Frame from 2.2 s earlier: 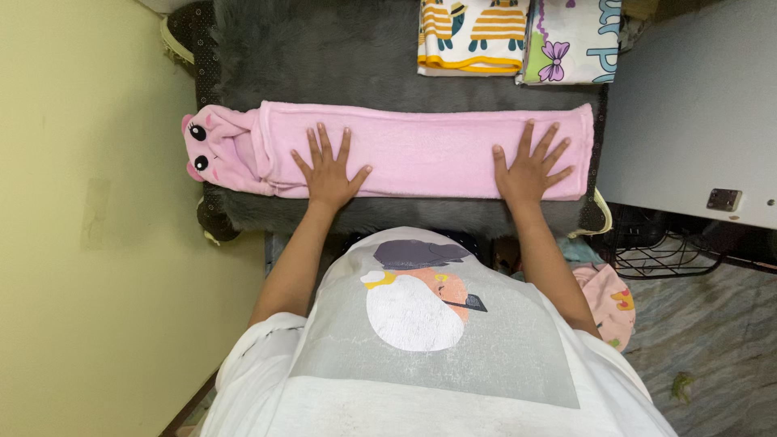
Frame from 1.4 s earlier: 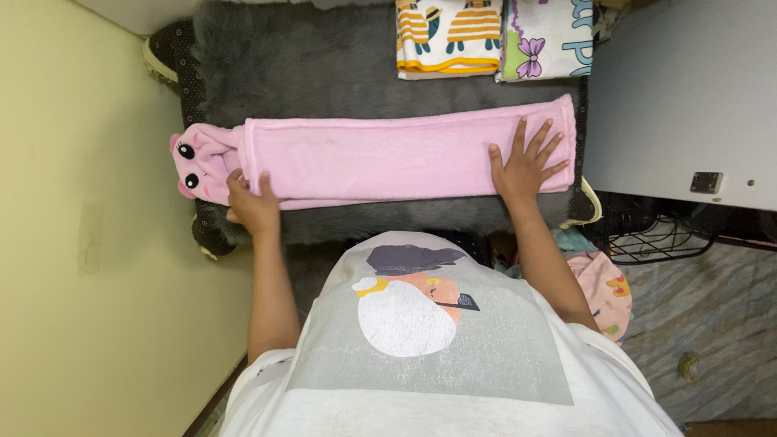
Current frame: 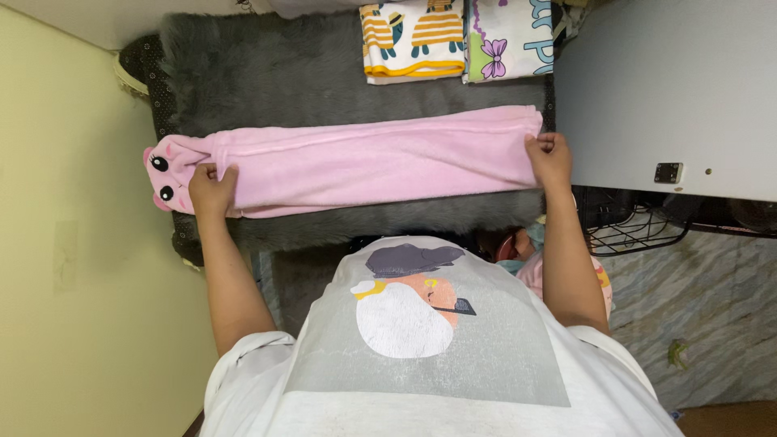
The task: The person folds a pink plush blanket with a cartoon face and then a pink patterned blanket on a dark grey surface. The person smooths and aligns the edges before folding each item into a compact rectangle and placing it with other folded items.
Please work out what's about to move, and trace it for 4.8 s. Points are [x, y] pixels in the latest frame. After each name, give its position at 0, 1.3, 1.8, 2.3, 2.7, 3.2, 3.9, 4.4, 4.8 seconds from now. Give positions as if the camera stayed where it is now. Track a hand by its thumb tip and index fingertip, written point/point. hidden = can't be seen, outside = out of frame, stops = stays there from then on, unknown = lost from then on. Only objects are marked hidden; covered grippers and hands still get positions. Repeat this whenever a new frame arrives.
left hand: [234, 168]/[218, 171] [211, 172]/[211, 179] [222, 181]/[219, 182] [258, 190]/[222, 194] [233, 164]/[208, 169] [212, 154]/[205, 167] [339, 168]/[314, 138] [379, 186]/[359, 146] [388, 169]/[363, 134]
right hand: [527, 137]/[540, 139] [526, 149]/[531, 147] [536, 156]/[544, 156] [536, 150]/[546, 151] [529, 149]/[546, 144] [530, 150]/[545, 150] [461, 154]/[490, 122] [475, 154]/[499, 122] [504, 162]/[540, 148]

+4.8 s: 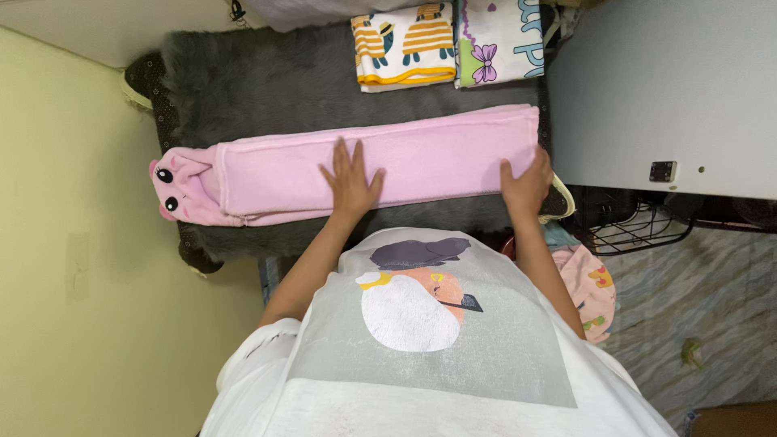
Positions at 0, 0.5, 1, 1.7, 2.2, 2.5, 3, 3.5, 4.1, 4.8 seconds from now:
pink plush blanket with cartoon face: [350, 170] [348, 167] [319, 170] [303, 174] [302, 179] [306, 178] [310, 175] [311, 174] [309, 173] [365, 163]
left hand: [387, 174]/[362, 141] [424, 192]/[431, 142] [396, 142]/[399, 149] [369, 161]/[364, 151] [369, 165]/[364, 154] [385, 164]/[377, 151] [402, 162]/[392, 145] [418, 184]/[421, 147] [416, 200]/[423, 143] [404, 175]/[402, 149]
right hand: [503, 164]/[538, 149] [510, 169]/[522, 169] [435, 198]/[437, 184] [423, 169]/[438, 154] [413, 164]/[437, 151] [418, 162]/[443, 150] [430, 163]/[447, 151] [442, 161]/[446, 153] [435, 169]/[444, 155] [500, 150]/[518, 127]

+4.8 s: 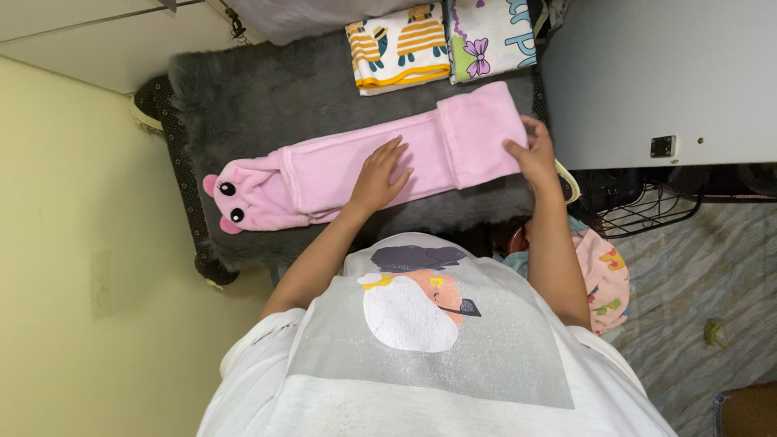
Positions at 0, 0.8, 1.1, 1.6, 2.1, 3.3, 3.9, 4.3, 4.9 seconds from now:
pink plush blanket with cartoon face: [370, 163] [335, 175] [333, 174] [327, 178] [327, 179] [339, 178] stops
left hand: [409, 172]/[405, 146] [383, 148]/[391, 147] [383, 159]/[357, 145] [393, 177]/[378, 142] [386, 180]/[369, 146] [326, 164]/[334, 159] [345, 180]/[337, 169] [315, 188]/[302, 192] [309, 168]/[304, 163]
right hand: [503, 142]/[520, 118] [435, 172]/[426, 152] [425, 171]/[430, 144] [403, 180]/[411, 142] [408, 171]/[426, 157] [387, 195]/[384, 177] [350, 205]/[339, 154] stops

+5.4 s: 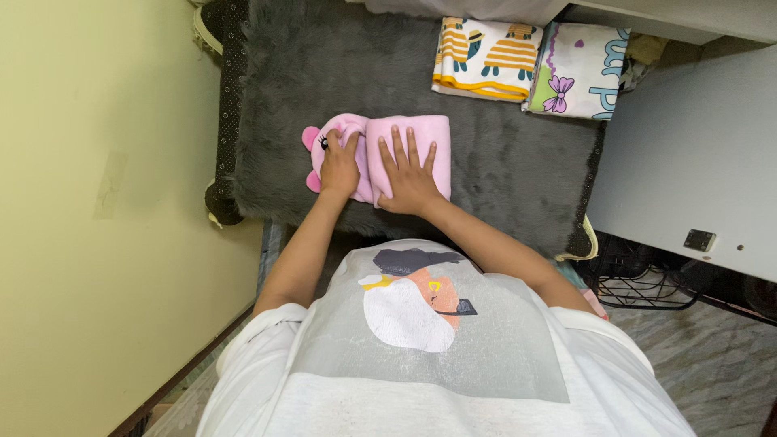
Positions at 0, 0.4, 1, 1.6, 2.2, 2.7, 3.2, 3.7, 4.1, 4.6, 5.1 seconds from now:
pink plush blanket with cartoon face: [385, 160] [396, 156] [395, 156] [398, 159] [396, 147] [392, 154] [390, 153] [400, 156] [405, 146] [399, 149] [404, 152]
left hand: [350, 157]/[358, 132] [362, 139]/[375, 115] [367, 188]/[374, 180] [373, 201]/[379, 199] [377, 208]/[384, 203] [376, 197]/[383, 193] [371, 191]/[358, 190] [383, 181]/[367, 173] [372, 160]/[359, 129] [424, 196]/[438, 166] [427, 187]/[433, 152]
right hand: [382, 200]/[381, 140] [399, 208]/[378, 162] [388, 194]/[381, 146] [422, 225]/[398, 204] [397, 190]/[377, 178] [397, 193]/[382, 178] [432, 114]/[435, 91] [446, 157]/[457, 162] [452, 156]/[449, 174] [438, 134]/[439, 127] [452, 158]/[453, 153]

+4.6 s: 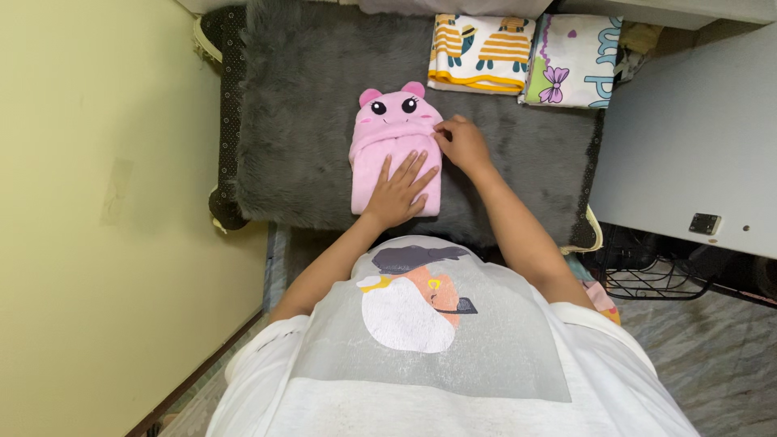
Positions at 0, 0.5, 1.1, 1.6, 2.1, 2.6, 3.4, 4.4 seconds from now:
left hand: [424, 197]/[436, 168] [427, 188]/[431, 153] [370, 154]/[370, 142] [355, 154]/[354, 149] [358, 168]/[357, 164] [398, 170]/[371, 134] [411, 179]/[405, 145] [430, 202]/[428, 170]
right hand: [435, 135]/[437, 129] [450, 159]/[451, 153] [434, 169]/[439, 160] [370, 215]/[360, 174] [372, 206]/[369, 165] [419, 164]/[432, 146] [445, 153]/[453, 152] [436, 155]/[439, 146]

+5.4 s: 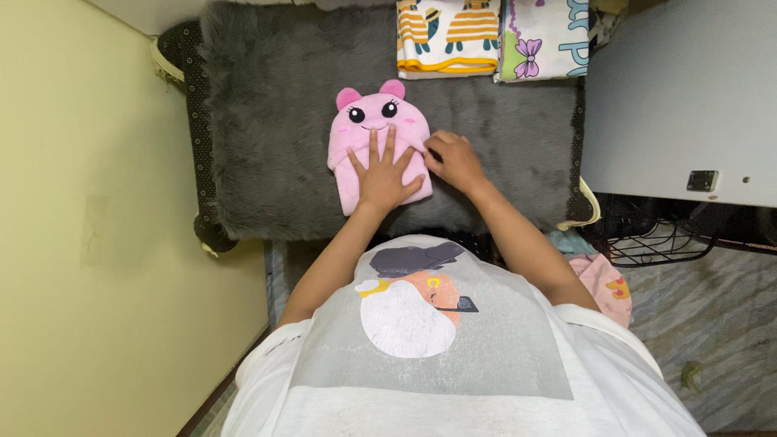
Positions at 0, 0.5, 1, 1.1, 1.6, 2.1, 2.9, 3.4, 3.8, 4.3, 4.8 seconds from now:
pink plush blanket with cartoon face: [380, 148] [381, 148] [382, 149] [382, 151] [390, 153] [390, 151] [398, 151] [405, 160] [409, 165] [415, 153] [428, 155]
left hand: [421, 182]/[413, 150] [415, 181]/[409, 152] [390, 154]/[389, 141] [389, 158]/[387, 147] [396, 162]/[396, 150] [348, 170]/[326, 149] [368, 174]/[361, 159] [365, 161]/[349, 149] [385, 181]/[368, 159] [374, 166]/[371, 150] [403, 159]/[391, 145]
right hand: [424, 156]/[425, 148] [449, 134]/[449, 129] [435, 140]/[434, 140] [436, 136]/[435, 137] [439, 142]/[434, 141] [442, 149]/[457, 136] [415, 143]/[415, 129] [443, 163]/[435, 152] [453, 151]/[451, 141] [448, 164]/[460, 138] [454, 162]/[470, 148]

